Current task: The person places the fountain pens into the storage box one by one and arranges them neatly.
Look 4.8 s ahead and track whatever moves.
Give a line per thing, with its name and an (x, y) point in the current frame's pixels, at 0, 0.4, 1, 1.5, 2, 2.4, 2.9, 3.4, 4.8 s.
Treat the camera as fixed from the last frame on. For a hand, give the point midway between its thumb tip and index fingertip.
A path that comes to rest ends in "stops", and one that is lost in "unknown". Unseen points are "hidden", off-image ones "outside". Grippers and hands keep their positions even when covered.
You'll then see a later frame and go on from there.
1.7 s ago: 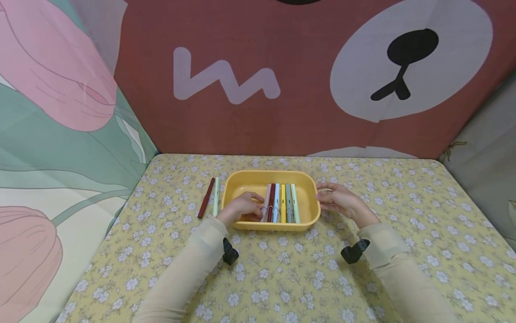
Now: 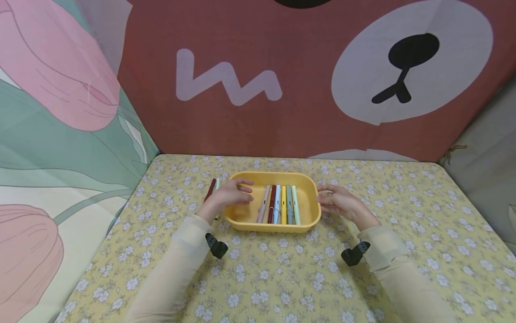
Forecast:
left hand: (255, 191) (245, 184) (229, 181) (213, 182) (206, 189) (204, 195) (209, 196) (214, 198) (214, 198)

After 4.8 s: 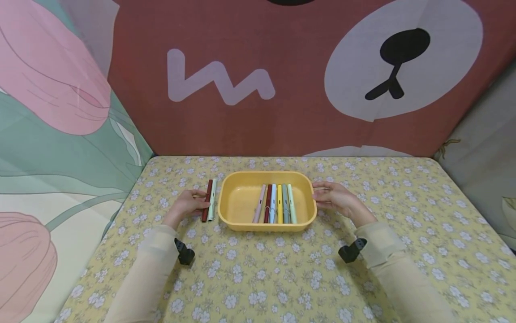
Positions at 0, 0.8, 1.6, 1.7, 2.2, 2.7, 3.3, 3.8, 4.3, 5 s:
dark red fountain pen: (207, 200) (200, 195) (201, 180) (202, 178) (215, 177) (227, 181) (236, 182) (243, 183) (247, 185) (253, 190)
left hand: (210, 199) (203, 195) (204, 178) (205, 176) (218, 178) (231, 183) (240, 185) (247, 185) (250, 187) (257, 193)

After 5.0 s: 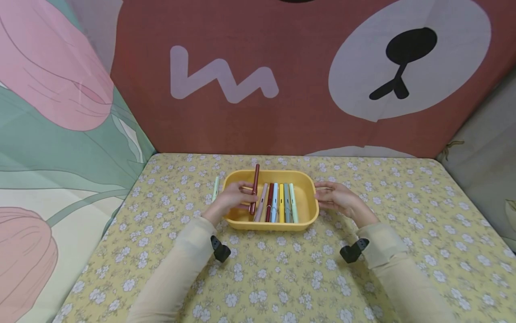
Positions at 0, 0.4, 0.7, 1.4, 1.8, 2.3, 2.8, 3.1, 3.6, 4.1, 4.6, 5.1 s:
dark red fountain pen: (255, 189) (255, 192) (255, 195) (255, 198) (257, 200) stops
left hand: (259, 192) (258, 194) (259, 200) (258, 205) (260, 206) (261, 205) (261, 206) (260, 206) (257, 206) (249, 192) (217, 183) (212, 193)

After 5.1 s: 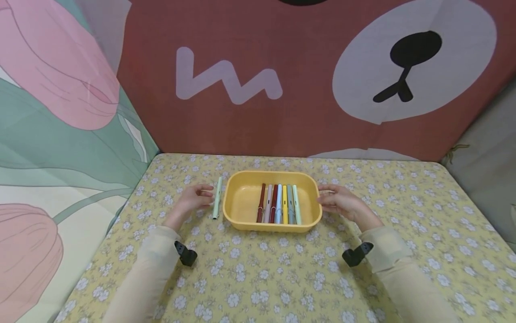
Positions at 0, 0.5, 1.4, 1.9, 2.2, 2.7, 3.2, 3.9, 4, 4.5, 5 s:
pale green fountain pen: (218, 197) (216, 198) (215, 196) (207, 186) (208, 179) (224, 173) (237, 176) (254, 184) (255, 184) (256, 187) (257, 189)
left hand: (215, 193) (219, 197) (219, 198) (211, 187) (213, 181) (226, 175) (241, 178) (257, 188) (258, 189) (259, 194) (259, 196)

